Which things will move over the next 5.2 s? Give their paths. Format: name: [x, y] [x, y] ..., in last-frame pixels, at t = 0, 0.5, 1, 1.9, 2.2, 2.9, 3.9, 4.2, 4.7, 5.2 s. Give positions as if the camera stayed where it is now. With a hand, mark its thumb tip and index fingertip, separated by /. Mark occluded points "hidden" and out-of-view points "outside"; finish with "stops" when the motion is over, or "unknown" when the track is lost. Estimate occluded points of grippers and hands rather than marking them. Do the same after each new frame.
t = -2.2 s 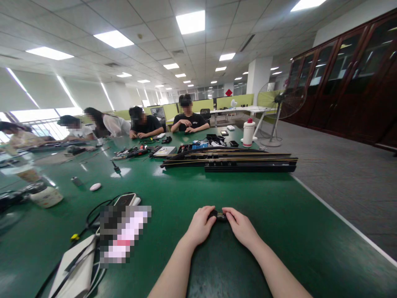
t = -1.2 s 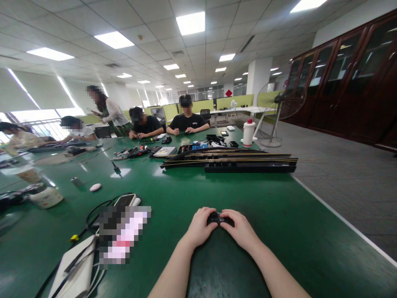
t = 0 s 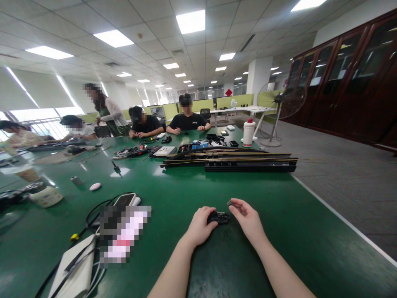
small mouse scroll wheel: [230, 203] [237, 198] [238, 198] [222, 209] hidden hidden hidden hidden hidden hidden
right hand: [230, 207]/[230, 201] [239, 200]/[240, 196] [240, 200]/[240, 195] [224, 213]/[222, 207] [221, 221]/[218, 215] [221, 221]/[217, 217] [223, 224]/[219, 216] [224, 223]/[219, 213] stops

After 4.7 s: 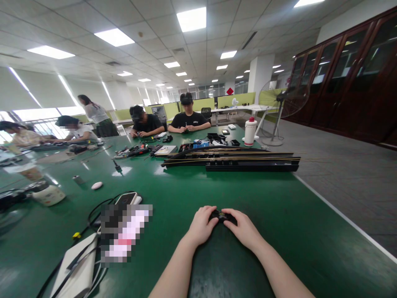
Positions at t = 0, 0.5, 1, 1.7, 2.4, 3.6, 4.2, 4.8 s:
small mouse scroll wheel: hidden hidden hidden hidden [228, 206] [236, 200] [227, 206] hidden
right hand: [226, 221]/[221, 211] [226, 221]/[221, 211] [224, 222]/[220, 214] [224, 222]/[221, 217] [229, 210]/[229, 204] [238, 202]/[238, 197] [228, 210]/[227, 204] [223, 223]/[218, 217]

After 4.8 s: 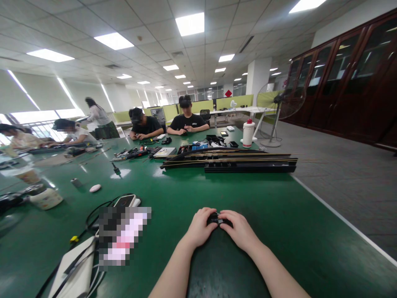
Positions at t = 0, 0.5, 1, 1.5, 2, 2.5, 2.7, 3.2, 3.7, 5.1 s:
right hand: [222, 225]/[217, 219] [222, 226]/[218, 219] [225, 226]/[219, 213] [225, 226]/[219, 214] [223, 223]/[219, 217] [222, 224]/[219, 219] [222, 224]/[219, 219] [223, 220]/[221, 214] [226, 211]/[226, 206] [228, 208]/[229, 204]

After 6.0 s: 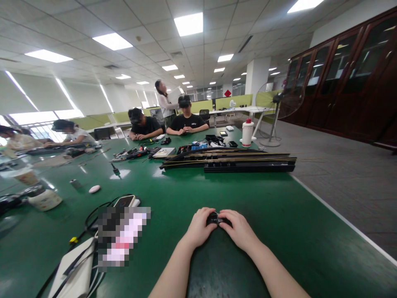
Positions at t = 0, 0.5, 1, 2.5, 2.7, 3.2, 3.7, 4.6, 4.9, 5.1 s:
small mouse scroll wheel: hidden hidden hidden hidden hidden [223, 210] [230, 203] [233, 201] [231, 203] [227, 204]
right hand: [221, 223]/[216, 218] [221, 225]/[217, 220] [223, 225]/[218, 214] [222, 223]/[218, 218] [222, 223]/[219, 217] [224, 214]/[224, 208] [230, 205]/[232, 202] [235, 203]/[235, 199] [232, 204]/[232, 200] [229, 207]/[228, 202]

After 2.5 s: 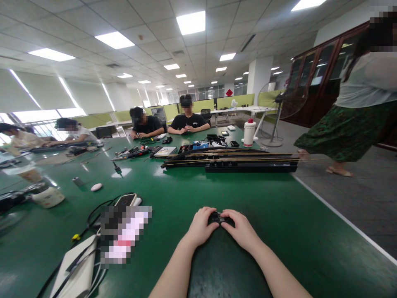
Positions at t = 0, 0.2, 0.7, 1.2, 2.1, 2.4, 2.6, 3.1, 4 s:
small mouse scroll wheel: hidden hidden [224, 210] [232, 202] [235, 201] [233, 203] [229, 204] [222, 212] hidden
right hand: [223, 223]/[220, 218] [223, 222]/[220, 217] [226, 213]/[225, 208] [232, 205]/[234, 202] [237, 203]/[237, 199] [234, 204]/[234, 199] [231, 207]/[229, 202] [224, 217]/[221, 210] [226, 224]/[220, 212]

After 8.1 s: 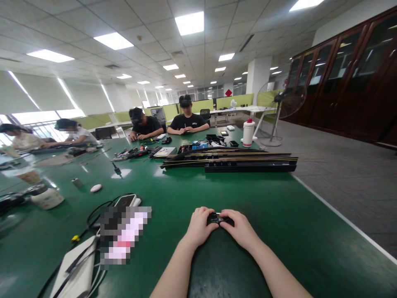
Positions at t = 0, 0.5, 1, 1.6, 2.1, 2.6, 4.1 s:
small mouse scroll wheel: hidden hidden [226, 206] [237, 200] [238, 199] [224, 207] hidden
right hand: [222, 223]/[219, 217] [223, 219]/[221, 213] [227, 210]/[227, 204] [239, 202]/[238, 197] [241, 200]/[240, 197] [225, 211]/[224, 205] [225, 221]/[220, 210]

